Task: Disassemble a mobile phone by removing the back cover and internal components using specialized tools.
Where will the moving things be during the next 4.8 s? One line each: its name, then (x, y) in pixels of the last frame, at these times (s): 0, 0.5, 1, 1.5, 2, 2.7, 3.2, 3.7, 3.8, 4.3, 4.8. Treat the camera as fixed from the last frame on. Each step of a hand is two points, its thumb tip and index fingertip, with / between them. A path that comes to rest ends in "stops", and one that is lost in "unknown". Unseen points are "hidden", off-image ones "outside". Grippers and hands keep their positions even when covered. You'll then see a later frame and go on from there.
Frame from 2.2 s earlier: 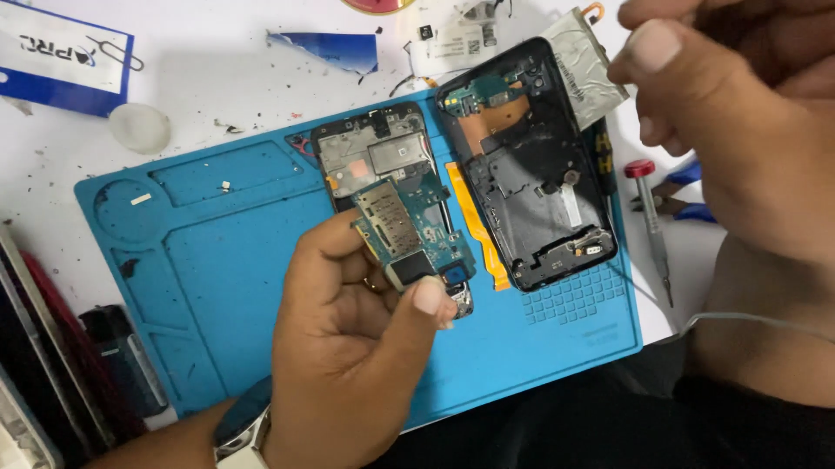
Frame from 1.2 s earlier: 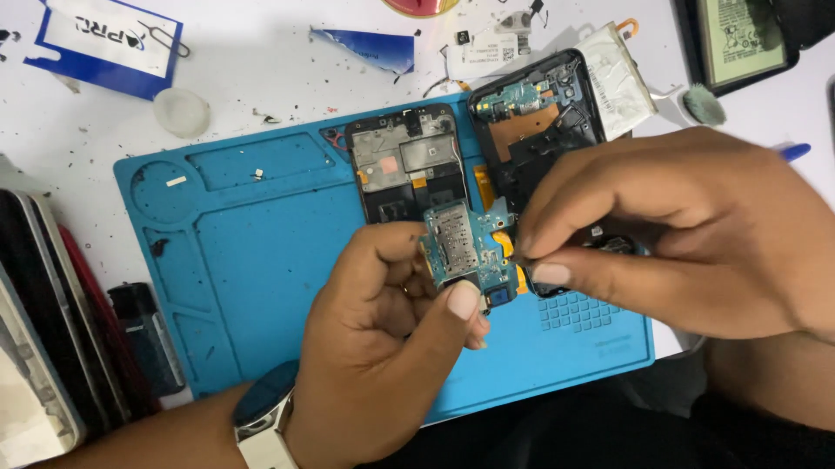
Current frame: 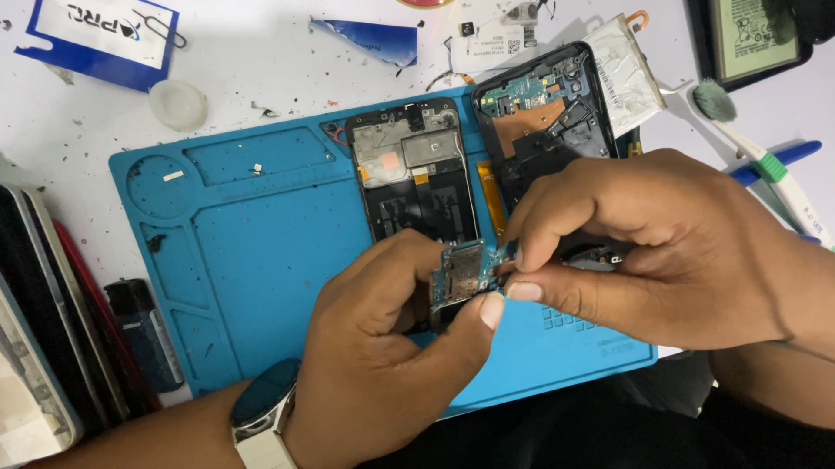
blue-green main circuit board: (467, 272) (467, 281) (466, 272) (471, 286) (477, 283) (734, 36) (673, 12) (592, 166) (609, 195) (583, 224) (583, 224)
phone display frame: (415, 195) (415, 195) (415, 195) (415, 195) (415, 195) (415, 195) (425, 201) (415, 204) (414, 206) (434, 226) (426, 222)
small green charging board: (517, 94) (517, 94) (517, 94) (517, 94) (517, 94) (517, 94) (517, 94) (517, 94) (517, 94) (517, 114) (561, 92)
left hand: (493, 299)/(462, 300) (490, 297)/(478, 297) (500, 297)/(483, 281) (490, 294)/(482, 289) (496, 297)/(491, 286) (468, 280)/(429, 212) (507, 307)/(492, 259) (505, 312)/(472, 298) (490, 303)/(479, 288) (462, 297)/(374, 189) (463, 300)/(467, 207)
right hand: (525, 288)/(519, 267) (520, 301)/(539, 272) (532, 287)/(545, 262) (525, 298)/(552, 268) (560, 267)/(534, 228) (803, 22)/(759, 104) (763, 82)/(755, 20) (634, 136)/(624, 118) (647, 157)/(604, 153) (545, 114)/(557, 82) (575, 103)/(608, 105)

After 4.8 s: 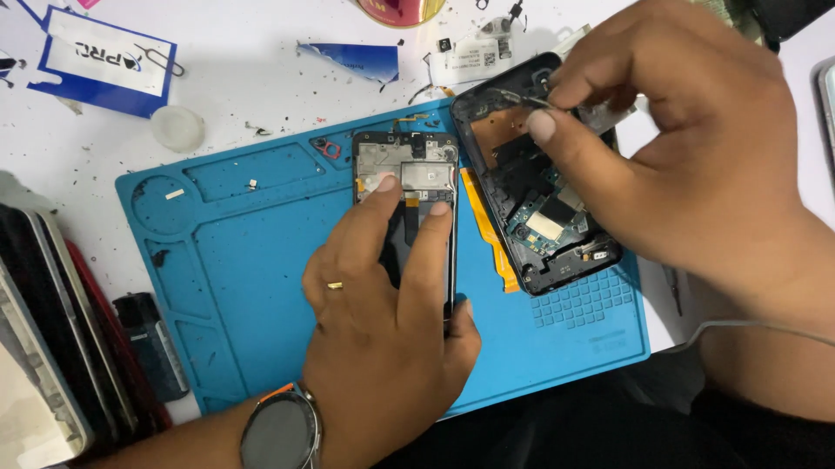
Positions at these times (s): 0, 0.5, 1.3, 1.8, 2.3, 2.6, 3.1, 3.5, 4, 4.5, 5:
blue-green main circuit board: (551, 221) (551, 221) (551, 221) (551, 221) (551, 221) (551, 221) (552, 221) (507, 227) (419, 226) stops
phone display frame: (406, 228) (403, 228) (414, 234) (442, 192) (333, 181) (334, 178) (343, 181) (326, 179) (345, 171) (406, 195) (465, 234)
small green charging board: (524, 100) (506, 265) (451, 293) (480, 204) (476, 240) (474, 261) (474, 261) (474, 261) (474, 261) hidden hidden
left hand: (448, 302)/(441, 212) (467, 293)/(411, 210) (435, 318)/(356, 207) (415, 294)/(327, 165) (333, 248)/(302, 175) (327, 248)/(313, 176) (333, 243)/(320, 170) (310, 241)/(296, 172) (322, 254)/(321, 170) (366, 283)/(391, 188) (418, 302)/(459, 207)
right hand: (538, 110)/(566, 110) (534, 255)/(547, 260) (480, 274)/(479, 277) (506, 199)/(516, 198) (542, 246)/(560, 228) (558, 204)/(546, 146) (579, 232)/(596, 221) (544, 249)/(536, 221) (584, 192)/(590, 159) (586, 201)/(579, 196) (582, 179)/(569, 164)

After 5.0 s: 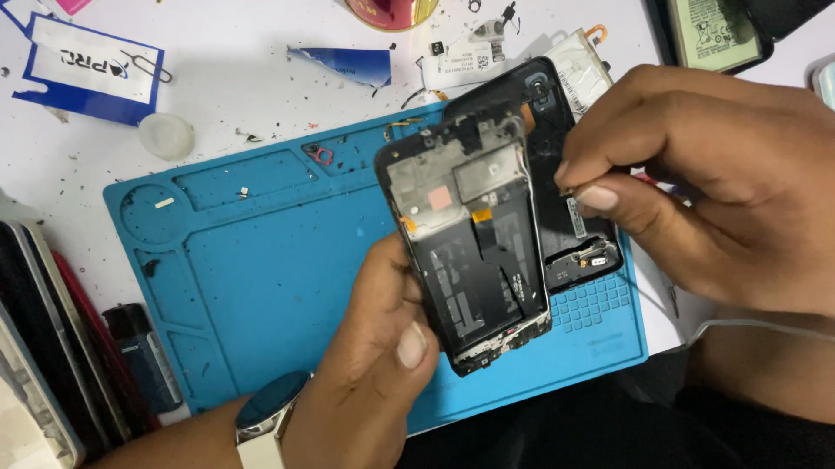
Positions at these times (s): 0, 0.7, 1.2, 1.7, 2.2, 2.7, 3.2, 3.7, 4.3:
phone display frame: (466, 242) (489, 254) (502, 271) (504, 283) (499, 282) (501, 285) (500, 285) (503, 283) (495, 276)
small round vibration motor: (569, 191) (550, 159) (545, 166) (556, 179) (546, 183) (540, 190) (550, 187) (548, 187) (539, 175)
left hand: (420, 315)/(459, 213) (439, 325)/(483, 223) (473, 322)/(490, 226) (470, 314)/(509, 228) (462, 315)/(495, 231) (468, 309)/(506, 227) (471, 312)/(506, 228) (474, 317)/(496, 226) (467, 308)/(494, 223)
right hand: (583, 184)/(570, 169) (571, 153)/(572, 135) (554, 160)/(564, 141) (558, 178)/(568, 158) (553, 172)/(553, 164) (551, 185)/(554, 178) (567, 185)/(563, 172) (552, 188)/(571, 186) (550, 185)/(554, 169)

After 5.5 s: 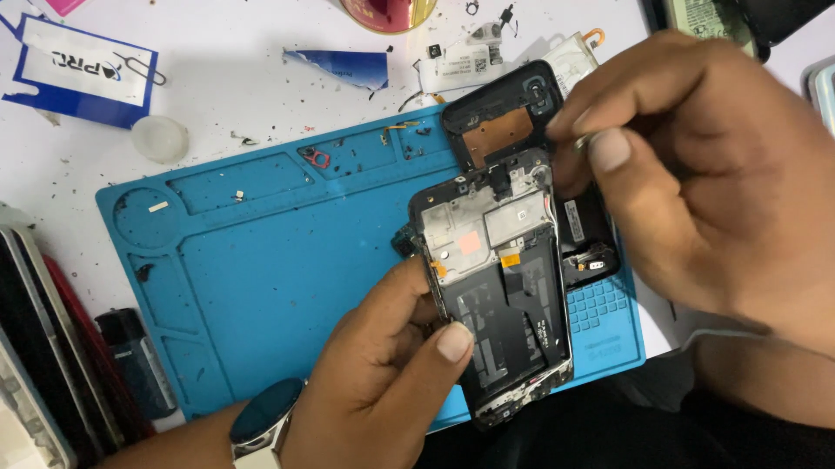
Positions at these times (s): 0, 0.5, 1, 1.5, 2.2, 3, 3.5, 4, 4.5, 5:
phone display frame: (493, 285) (485, 286) (417, 280) (428, 287) (391, 277) (458, 302) (475, 309) (484, 309) (464, 356) (466, 348)
metal tweezers: hidden hidden hidden hidden hidden hidden hidden (741, 83) (624, 126) (610, 218)
small round vibration motor: (582, 142) (586, 137) (541, 190) (503, 215) stops
left hand: (462, 317)/(484, 236) (449, 317)/(463, 237) (363, 275)/(382, 222) (385, 283)/(398, 235) (313, 269)/(325, 215) (423, 288)/(437, 230) (459, 308)/(460, 231) (463, 319)/(473, 247) (451, 307)/(456, 248) (452, 299)/(460, 258)
right hand: (603, 131)/(590, 117) (612, 118)/(606, 107) (572, 183)/(549, 179) (652, 116)/(660, 112) (700, 65)/(701, 43) outside/(741, 43) (676, 115)/(675, 139) unknown

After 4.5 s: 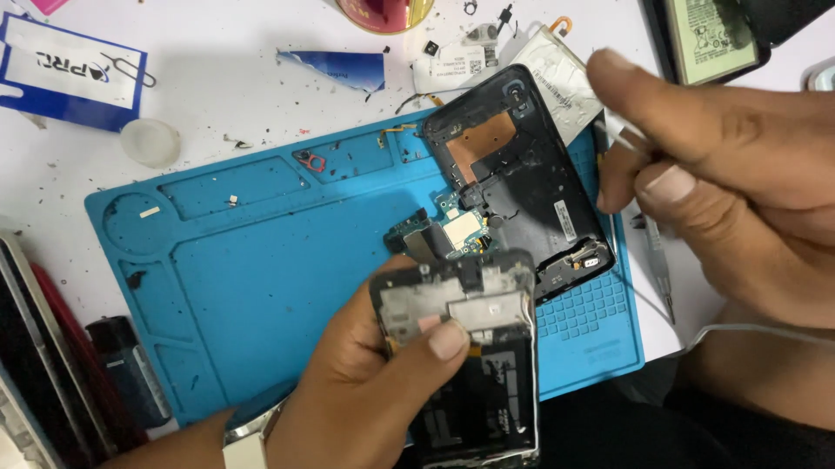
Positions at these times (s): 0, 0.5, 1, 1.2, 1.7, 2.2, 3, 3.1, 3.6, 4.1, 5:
phone display frame: (463, 365) (466, 360) (464, 358) (461, 357) (462, 362) (446, 366) (439, 365) (437, 365) (444, 356) (438, 366) (431, 359)
metal tweezers: (629, 134) (614, 228) (640, 241) (622, 259) (633, 288) (619, 317) (609, 241) (585, 268) (618, 298) (604, 297) (601, 282)
left hand: (451, 316)/(455, 253) (452, 311)/(460, 266) (445, 314)/(452, 242) (448, 315)/(457, 246) (446, 324)/(464, 229) (430, 328)/(453, 236) (419, 320)/(451, 227) (421, 321)/(451, 228) (430, 314)/(449, 226) (424, 319)/(448, 230) (419, 318)/(444, 227)
right hand: (653, 175)/(613, 73) (640, 220)/(621, 145) (698, 246)/(632, 230) (681, 271)/(651, 262) (649, 345)/(580, 289) (636, 357)/(575, 313) (610, 251)/(617, 216) (618, 285)/(610, 252) (595, 310)/(555, 283) (636, 323)/(558, 286) (588, 303)/(573, 276)

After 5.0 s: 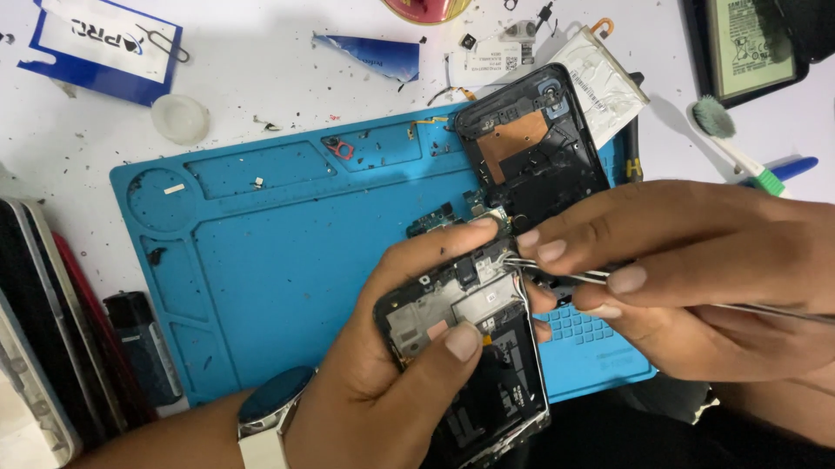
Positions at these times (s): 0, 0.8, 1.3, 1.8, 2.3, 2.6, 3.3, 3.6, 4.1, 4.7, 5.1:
phone display frame: (470, 357) (471, 357) (466, 358) (467, 358) (475, 390) (421, 344) (427, 349) (427, 351) (459, 380) (458, 371) (457, 365)
metal tweezers: (652, 289) (655, 290) (653, 292) (663, 242) hidden hidden (677, 54) stops
small round vibration motor: (522, 223) (522, 223) (522, 223) (522, 223) (522, 223) (522, 223) (522, 223) (517, 233) (547, 273) (517, 281) (512, 280)
left hand: (465, 315)/(485, 223) (467, 313)/(481, 225) (458, 304)/(484, 215) (461, 306)/(489, 222) (486, 332)/(523, 255) (317, 258)/(420, 197) (333, 263)/(428, 200) (342, 266)/(429, 202) (388, 297)/(509, 242) (407, 288)/(505, 243) (408, 284)/(506, 237)
right hand: (626, 310)/(616, 282) (674, 339)/(591, 285) (725, 343)/(588, 279) (636, 264)/(661, 222) outside/(715, 7) (754, 10)/(758, 99) (529, 246)/(524, 208) (540, 228)/(530, 224) (584, 284)/(559, 260) (558, 306)/(536, 287) (540, 312)/(534, 290)

